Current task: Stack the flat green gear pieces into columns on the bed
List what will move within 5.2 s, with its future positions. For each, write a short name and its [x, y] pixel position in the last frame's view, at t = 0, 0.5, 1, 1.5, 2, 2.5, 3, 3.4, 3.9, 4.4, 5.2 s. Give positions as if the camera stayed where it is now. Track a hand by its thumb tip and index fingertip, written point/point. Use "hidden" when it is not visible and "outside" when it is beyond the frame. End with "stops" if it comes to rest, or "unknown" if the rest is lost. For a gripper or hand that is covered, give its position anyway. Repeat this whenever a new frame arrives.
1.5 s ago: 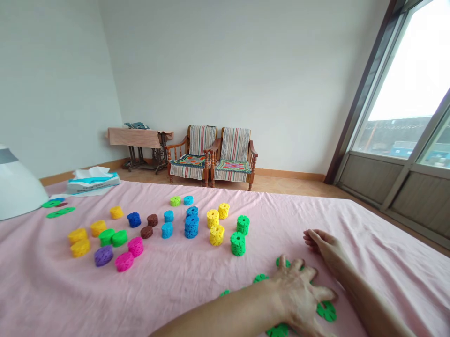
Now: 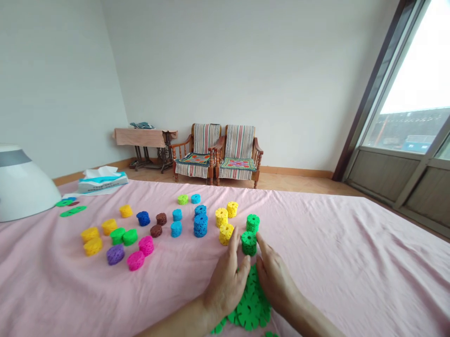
flat green gear piece: hidden hidden hidden [256, 280] [269, 242] [265, 243] [262, 244] [262, 244] hidden hidden hidden
flat green gear piece: hidden hidden hidden hidden hidden [252, 282] [252, 282] [252, 281] [264, 243] [262, 244] hidden
flat green gear piece: hidden hidden hidden hidden hidden hidden hidden hidden [257, 274] [257, 274] [267, 245]
left hand: [247, 255]/[240, 230] [248, 257]/[245, 231] [226, 243]/[229, 239] [243, 261]/[248, 255] [235, 259]/[241, 255] [226, 250]/[230, 248] [221, 260]/[225, 262] stops
right hand: [262, 256]/[250, 234] [264, 258]/[254, 232] [251, 300]/[241, 267] [260, 274]/[259, 276] [268, 236]/[268, 240] [267, 240]/[264, 239] [266, 270]/[261, 264] [264, 285]/[258, 283] [268, 239]/[268, 243] [269, 257]/[267, 260] [271, 241]/[274, 248]

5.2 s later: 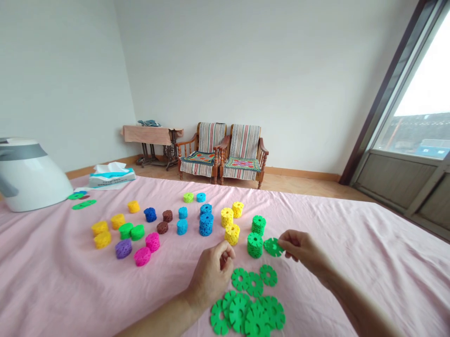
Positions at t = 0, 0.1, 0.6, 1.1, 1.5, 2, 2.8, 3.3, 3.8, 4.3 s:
flat green gear piece: [268, 275] [268, 275] [268, 275] [268, 274] [275, 248] [271, 245] [274, 257] [274, 263] hidden hidden
flat green gear piece: [254, 285] [254, 285] [254, 285] [254, 285] [254, 285] [254, 285] [254, 285] [254, 285] [255, 285] [276, 260]
left hand: [229, 261]/[234, 263] [229, 261]/[234, 262] [228, 261]/[234, 263] [228, 262]/[234, 262] [228, 262]/[234, 263] [228, 262]/[234, 263] [229, 261]/[234, 263] [229, 262]/[235, 264] [236, 273]/[242, 267] [243, 279]/[243, 270]
right hand: [278, 244]/[281, 251] [280, 237]/[284, 245] [278, 240]/[280, 245] [281, 283]/[270, 268] [279, 245]/[281, 249] [277, 241]/[277, 238] [277, 265]/[267, 244] [280, 268]/[271, 251] [262, 295]/[254, 280] [281, 253]/[283, 256]

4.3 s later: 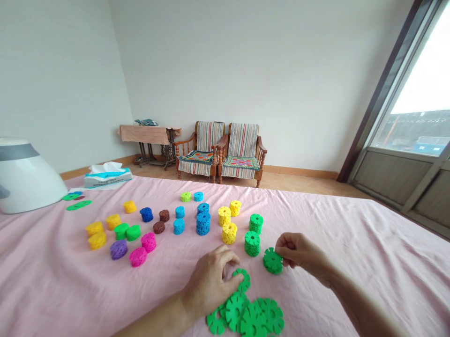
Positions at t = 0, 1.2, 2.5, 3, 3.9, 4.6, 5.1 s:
flat green gear piece: [241, 280] [250, 286] [272, 258] hidden hidden hidden hidden
flat green gear piece: [270, 315] [270, 315] [269, 314] [276, 251] [273, 259] hidden hidden
flat green gear piece: hidden hidden [262, 313] [262, 313] [263, 314] [274, 259] [273, 259]
left hand: [240, 278]/[240, 269] [222, 264]/[235, 266] stops
right hand: [278, 251]/[280, 254] [256, 283]/[251, 276] [284, 327]/[268, 302] [279, 242]/[283, 248] [281, 330]/[259, 307] [280, 252]/[281, 255] outside/[249, 325]

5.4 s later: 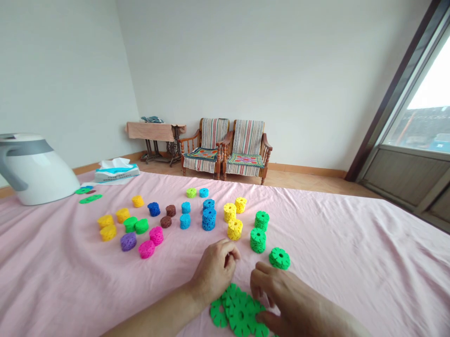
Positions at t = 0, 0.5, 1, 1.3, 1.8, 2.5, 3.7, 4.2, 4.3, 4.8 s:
flat green gear piece: hidden hidden [279, 330] [270, 316] [280, 252] stops
left hand: [228, 259]/[239, 263] [225, 250]/[234, 251] [226, 253]/[236, 254] [228, 252]/[237, 255] [228, 253]/[237, 255] [245, 268]/[260, 265] [231, 257]/[241, 260] stops
right hand: [267, 312]/[257, 305] [235, 328]/[224, 313] [282, 333]/[266, 327] [283, 331]/[264, 303] [284, 246]/[287, 251] [296, 275]/[274, 235] [278, 267]/[268, 254] [285, 274]/[268, 248] [289, 273]/[269, 245] [285, 264]/[271, 243]

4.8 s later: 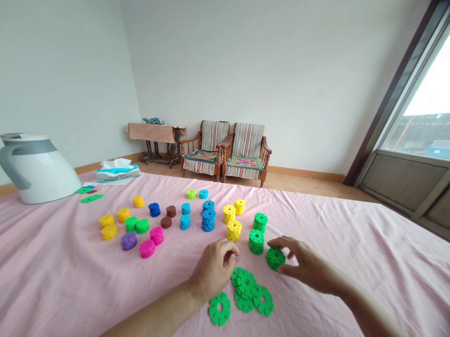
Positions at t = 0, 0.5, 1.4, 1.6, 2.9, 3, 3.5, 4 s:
flat green gear piece: [247, 285] [246, 285] [277, 255] [277, 256] hidden hidden hidden hidden
flat green gear piece: [264, 301] [264, 301] [264, 301] [264, 301] [276, 256] stops
right hand: [282, 265]/[269, 244] [254, 303]/[238, 274] [282, 260]/[271, 240] [277, 265]/[270, 254] [283, 243]/[286, 250] [282, 240]/[285, 247] [249, 308]/[237, 277] [255, 307]/[243, 287]

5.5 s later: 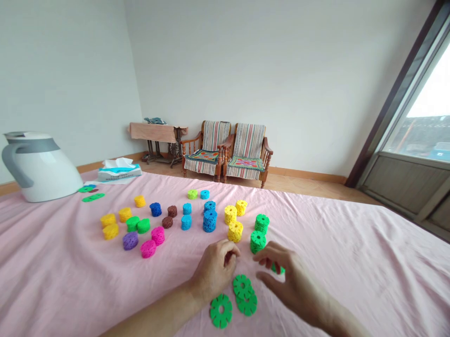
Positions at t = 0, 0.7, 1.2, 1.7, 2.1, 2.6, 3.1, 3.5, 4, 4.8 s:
flat green gear piece: [242, 286] [249, 288] [279, 252] [279, 254] [279, 255] [279, 255] [279, 255] hidden hidden hidden
flat green gear piece: [247, 301] [247, 301] [247, 301] [247, 301] [247, 301] [248, 300] [250, 302] [281, 250] [279, 255] [279, 255]
right hand: [263, 274]/[256, 267] [254, 287]/[251, 285] [281, 243]/[282, 253] [279, 266]/[270, 246] [275, 261]/[269, 240] [255, 317]/[245, 297] [255, 319]/[251, 294] [283, 236]/[286, 245] [282, 238]/[284, 245] outside/[219, 299]

